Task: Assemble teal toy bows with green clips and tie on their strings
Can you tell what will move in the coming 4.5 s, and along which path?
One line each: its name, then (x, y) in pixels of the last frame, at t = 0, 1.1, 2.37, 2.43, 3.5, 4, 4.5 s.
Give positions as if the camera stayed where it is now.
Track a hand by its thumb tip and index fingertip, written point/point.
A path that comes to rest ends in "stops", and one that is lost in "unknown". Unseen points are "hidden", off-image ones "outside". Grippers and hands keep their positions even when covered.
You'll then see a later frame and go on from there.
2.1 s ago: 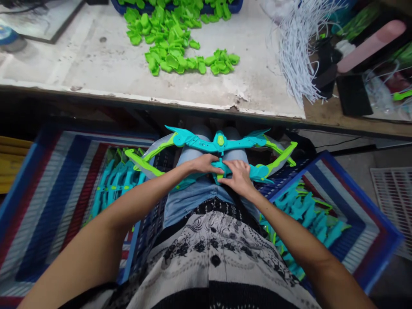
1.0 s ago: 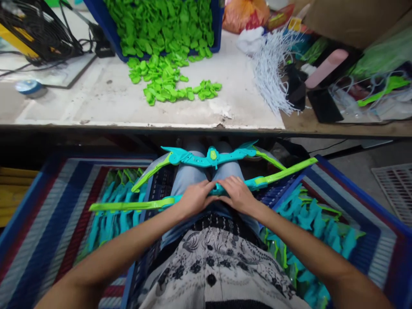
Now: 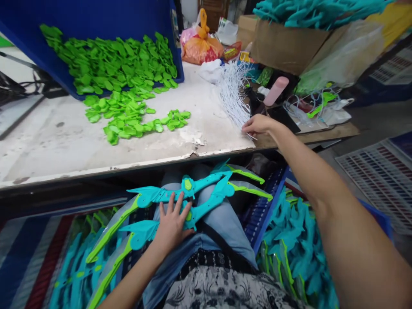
teal and green toy bow: (187, 217) (181, 240) stops
white bow string: (245, 120) (260, 160) (257, 163) (257, 163) (276, 159) (271, 160) (194, 197)
white bow string: (243, 120) (260, 166) (210, 247) (211, 246) (207, 246) stops
left hand: (190, 226)/(192, 203) (256, 212)/(257, 212) unknown
right hand: (240, 133)/(244, 128) (281, 201)/(280, 202) (276, 214)/(274, 216) (276, 212)/(275, 214) (267, 185)/(266, 188) (262, 190)/(262, 185) (262, 194)/(271, 180)

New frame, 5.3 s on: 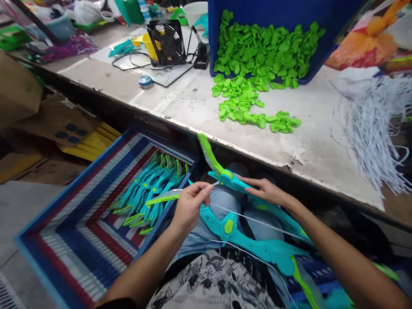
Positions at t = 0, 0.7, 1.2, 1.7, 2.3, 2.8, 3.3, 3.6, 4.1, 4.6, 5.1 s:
teal and green toy bow: (265, 203) (258, 202) (262, 203) (255, 206) (252, 208) (266, 212) (274, 219) (276, 223) (282, 223) (286, 222) (288, 224)
white bow string: (257, 221) (246, 204) (249, 208) (236, 218) (234, 225) (252, 201) (306, 247) (313, 253) (327, 250) (334, 246) (334, 242)
left hand: (211, 186)/(211, 188) (203, 148)/(206, 148) (207, 150)/(201, 140) (198, 153)/(197, 151) (199, 158)/(197, 156) (212, 143)/(217, 148) (205, 136)/(204, 134) (212, 139)/(209, 142) (216, 134)/(212, 140) (219, 136)/(215, 140) (224, 141)/(219, 139)
right hand: (245, 190)/(237, 179) (246, 197)/(239, 185) (247, 196)/(240, 182) (239, 185)/(234, 174) (200, 154)/(201, 158) (237, 112)/(236, 115) (212, 142)/(211, 143) (212, 140)/(206, 137) (217, 140)/(213, 138) (220, 138)/(217, 140) (221, 138)/(219, 139)

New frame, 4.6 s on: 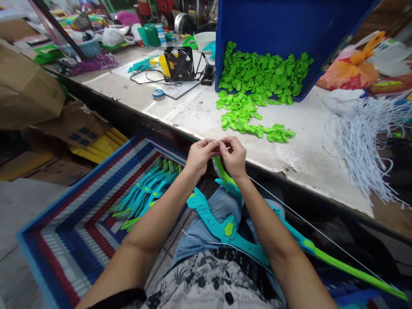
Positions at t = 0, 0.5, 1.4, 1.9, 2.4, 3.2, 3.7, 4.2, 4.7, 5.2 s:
teal and green toy bow: (277, 216) (279, 217) (281, 222) (267, 211) (260, 202) (256, 203) stops
teal and green toy bow: (229, 229) (229, 229) (229, 229) (229, 229) (229, 229) (224, 241) (231, 248) (230, 248) (226, 251) (222, 260)
white bow string: (306, 222) (307, 221) (314, 226) (283, 221) (256, 230) (238, 238) stops
white bow string: (241, 251) (241, 251) (241, 251) (241, 251) (244, 259) (217, 280) (201, 268) (204, 266) (205, 260) (205, 264)
left hand: (221, 141)/(217, 144) (225, 146)/(221, 144) (228, 151)/(230, 153) (178, 217)/(179, 221) (194, 231)/(196, 227) (173, 239)/(182, 236) (159, 196)/(161, 198) (162, 192)/(164, 194) (166, 190)/(166, 185) (166, 189)/(169, 185)
right hand: (222, 143)/(219, 145) (223, 143)/(221, 145) (233, 149)/(230, 152) (242, 198)/(234, 178) (226, 200)/(233, 176) (173, 201)/(165, 198) (184, 205)/(181, 193) (183, 205)/(181, 192) (183, 206)/(179, 194) (170, 184)/(170, 185)

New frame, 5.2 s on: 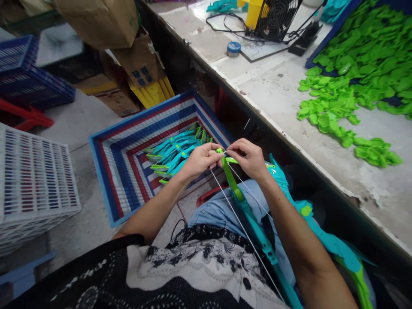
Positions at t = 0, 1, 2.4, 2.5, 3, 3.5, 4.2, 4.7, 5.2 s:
teal and green toy bow: (305, 211) (305, 211) (305, 211) (305, 211) (305, 211) (311, 219) (299, 219) (242, 189) (154, 152)
teal and green toy bow: (265, 245) (271, 238) (272, 244) (272, 245) (269, 249) (268, 243) (269, 215) (233, 195) (152, 159)
white bow string: (264, 209) hidden hidden hidden hidden (286, 228) (316, 209) (267, 175) (148, 139)
white bow string: (248, 239) (264, 231) (260, 235) (257, 232) (246, 236) (238, 239) (298, 204) (264, 181) (146, 140)
left hand: (227, 153)/(224, 151) (231, 134)/(232, 135) (237, 147)/(234, 149) (236, 149)/(235, 152) (229, 155)/(230, 158) (245, 230)/(256, 233) (275, 200)/(291, 192) (232, 179)/(241, 177) (151, 157)/(149, 151)
right hand: (229, 151)/(228, 151) (234, 140)/(232, 143) (238, 145)/(235, 148) (238, 148)/(234, 151) (239, 152)/(236, 155) (289, 208)/(295, 196) (288, 201)/(279, 197) unknown

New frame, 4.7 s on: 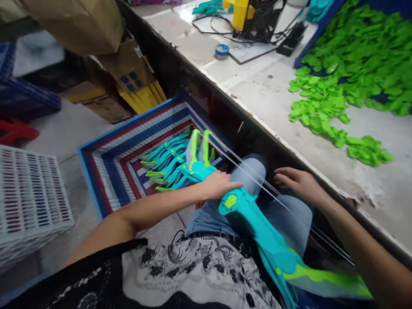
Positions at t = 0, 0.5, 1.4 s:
teal and green toy bow: (239, 197) (148, 159) (169, 150)
teal and green toy bow: (230, 203) (146, 165) (167, 157)
white bow string: (264, 182) (142, 148) (163, 139)
white bow string: (261, 186) (140, 152) (163, 146)
left hand: (229, 187)/(238, 183) (146, 165)/(143, 160) (166, 156)/(165, 153)

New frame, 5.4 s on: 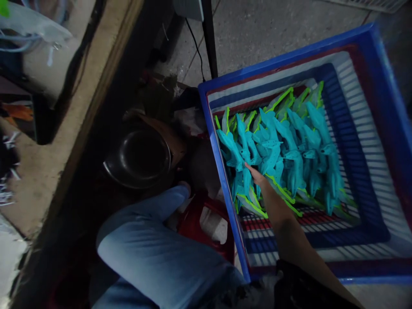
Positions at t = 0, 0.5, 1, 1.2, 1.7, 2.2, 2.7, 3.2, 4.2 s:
teal and green toy bow: hidden hidden (242, 176) (254, 183) hidden outside outside outside outside
teal and green toy bow: hidden hidden (248, 186) (259, 187) hidden outside outside outside outside

